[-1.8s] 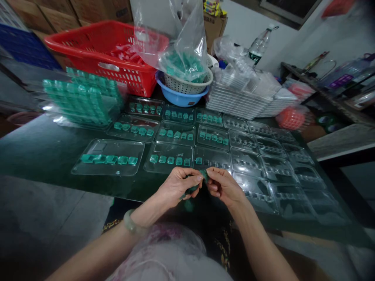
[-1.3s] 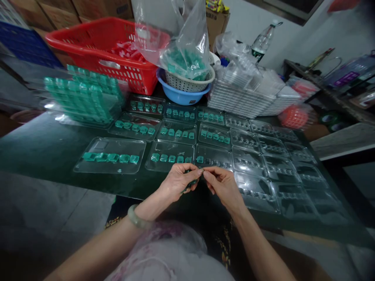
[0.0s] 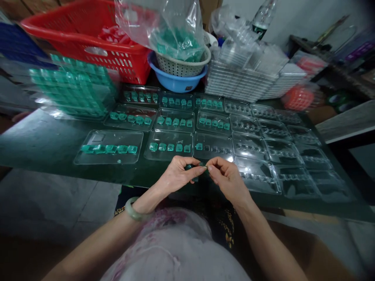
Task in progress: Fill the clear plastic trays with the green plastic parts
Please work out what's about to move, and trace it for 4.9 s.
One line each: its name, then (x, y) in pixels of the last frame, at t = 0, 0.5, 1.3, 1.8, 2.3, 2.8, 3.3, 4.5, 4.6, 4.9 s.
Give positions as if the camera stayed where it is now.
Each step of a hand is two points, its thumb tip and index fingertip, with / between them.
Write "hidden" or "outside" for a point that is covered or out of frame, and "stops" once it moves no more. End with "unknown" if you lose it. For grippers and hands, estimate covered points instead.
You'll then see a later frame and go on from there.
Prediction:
handful of green plastic parts: (193, 175) (192, 177) (199, 183) (185, 178) (184, 167) (193, 173) (193, 177) (187, 170) (189, 172) (195, 170)
green plastic part: (206, 169) (203, 168) (210, 172) (206, 147) stops
green plastic part: hidden hidden hidden hidden hidden (200, 165) (206, 161) (213, 147) stops
left hand: (206, 168)/(206, 171) (203, 168)/(204, 170) (213, 169)/(211, 177) (196, 162)/(199, 170) (185, 149)/(196, 155) (197, 153)/(202, 160) (204, 160)/(205, 165) (197, 154)/(203, 157) (199, 155)/(205, 157) (204, 156)/(207, 156)
right hand: (210, 167)/(208, 170) (216, 172)/(212, 171) (216, 170)/(215, 166) (208, 148)/(205, 145) (205, 147)/(205, 136) (204, 168)/(201, 165) (210, 167)/(208, 160) (216, 148)/(214, 148) (216, 148)/(214, 148) (217, 145)/(213, 136)

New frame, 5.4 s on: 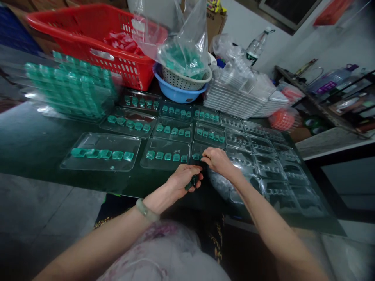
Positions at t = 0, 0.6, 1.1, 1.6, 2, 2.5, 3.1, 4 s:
handful of green plastic parts: (193, 181) (196, 182) (199, 182) (200, 182) (206, 181) (210, 182) (212, 182) (199, 181)
green plastic part: hidden hidden (210, 171) (211, 175) (216, 177) (220, 172) (225, 169) (218, 160)
left hand: (203, 169)/(204, 169) (196, 158)/(210, 168) (206, 163)/(212, 172) (211, 171)/(210, 174) (216, 172)/(217, 173) (224, 168)/(222, 173) (224, 169)/(226, 174) (211, 175)/(214, 177)
right hand: (204, 159)/(204, 159) (207, 178)/(204, 171) (215, 175)/(209, 169) (214, 180)/(211, 173) (220, 181)/(216, 175) (223, 176)/(222, 167) (226, 176)/(226, 168) (219, 161)/(218, 157)

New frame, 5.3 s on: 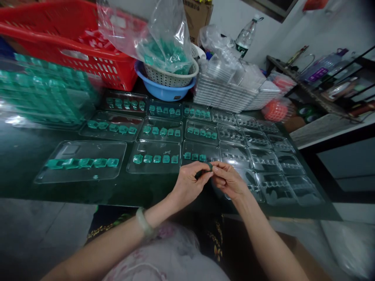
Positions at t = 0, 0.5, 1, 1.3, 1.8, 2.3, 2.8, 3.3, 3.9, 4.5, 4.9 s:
handful of green plastic parts: (198, 176) (199, 180) (188, 179) (189, 190) (194, 181) (197, 177) (193, 179) (194, 185) (195, 186) (192, 186) (190, 185)
green plastic part: (210, 167) (213, 158) (208, 159) stops
green plastic part: hidden hidden hidden hidden hidden (203, 178) (207, 173) (203, 176) (206, 176) (218, 158) (215, 158)
left hand: (211, 173)/(214, 172) (207, 179)/(211, 166) (201, 176)/(204, 172) (199, 172)/(204, 175) (196, 160)/(202, 165) (199, 162)/(205, 166) (206, 175)/(208, 176) (201, 178)/(204, 181) (206, 173)/(207, 179) (201, 174)/(204, 177) (197, 174)/(202, 175)
right hand: (214, 169)/(211, 166) (217, 160)/(216, 156) (211, 159)/(208, 158) (209, 159)/(208, 158) (201, 190)/(195, 178) (206, 184)/(201, 178) (210, 176)/(203, 173) (205, 180)/(200, 174) (209, 182)/(207, 172) (222, 159)/(218, 155) (219, 159)/(214, 155)

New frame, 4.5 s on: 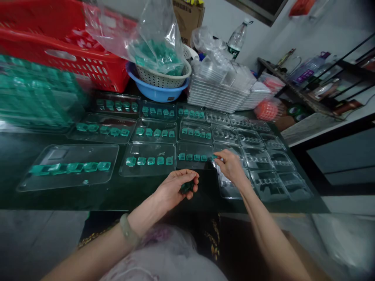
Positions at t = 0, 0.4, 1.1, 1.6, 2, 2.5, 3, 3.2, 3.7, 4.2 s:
handful of green plastic parts: (187, 187) (185, 185) (194, 183) (202, 174) (201, 176) (195, 175) (188, 182) (191, 178) (188, 172) (195, 182)
left hand: (196, 174)/(198, 178) (192, 175)/(197, 175) (200, 173)/(203, 166) (209, 163)/(210, 160) (210, 162)/(211, 166) (203, 162)/(207, 166) (195, 170)/(200, 170) (194, 167)/(200, 167) (188, 162)/(191, 160) (202, 171)/(203, 170)
right hand: (216, 158)/(212, 155) (213, 159)/(209, 155) (213, 159)/(209, 157) (217, 160)/(214, 155) (215, 167)/(210, 163) (220, 162)/(215, 158) (213, 159)/(209, 158) (212, 159)/(208, 157) (203, 174)/(196, 167) (208, 173)/(205, 168)

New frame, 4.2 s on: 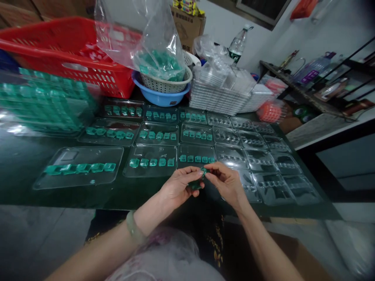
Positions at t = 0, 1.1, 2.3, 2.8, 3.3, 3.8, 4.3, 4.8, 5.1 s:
handful of green plastic parts: (195, 183) (189, 187) (144, 172) (133, 165) (122, 158) (165, 174) (175, 185) (158, 196) (165, 202)
green plastic part: (204, 171) (202, 168) hidden hidden (179, 23) hidden hidden hidden hidden
green plastic part: hidden hidden hidden hidden hidden hidden (182, 180) (195, 175) (180, 183)
left hand: (202, 172)/(203, 172) (194, 182)/(197, 174) (155, 167)/(156, 160) unknown
right hand: (208, 175)/(205, 169) (207, 169)/(205, 163) (165, 196)/(164, 201) (195, 72)/(190, 79) (178, 16)/(182, 25) (177, 175)/(175, 170) (188, 176)/(183, 176) (194, 177)/(191, 172) (185, 187)/(184, 180)

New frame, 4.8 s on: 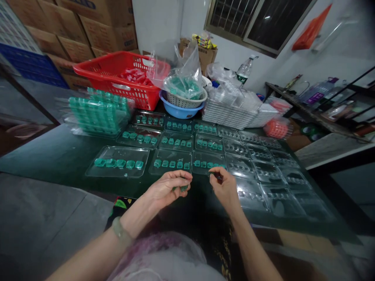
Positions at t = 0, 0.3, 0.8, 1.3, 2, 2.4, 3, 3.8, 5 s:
handful of green plastic parts: (182, 187) (188, 192) (186, 182) (192, 192) (191, 186) (199, 187) (215, 196) (211, 197) (218, 191)
green plastic part: (211, 175) (200, 179) (198, 182) (204, 197) (205, 188) (211, 188) (228, 204) (238, 189) (241, 189)
left hand: (191, 183)/(193, 177) (198, 181)/(200, 178) (198, 178)/(197, 185) (204, 194)/(206, 201) (202, 187)/(202, 189) (211, 189)/(211, 189) (226, 203)/(227, 203) (219, 192)/(221, 189) (222, 182)/(228, 182)
right hand: (210, 177)/(208, 172) (204, 182)/(203, 176) (203, 188)/(202, 178) (206, 198)/(204, 194) (209, 191)/(203, 190) (217, 196)/(214, 188) (229, 208)/(227, 200) (242, 192)/(236, 187) (221, 197)/(222, 200)

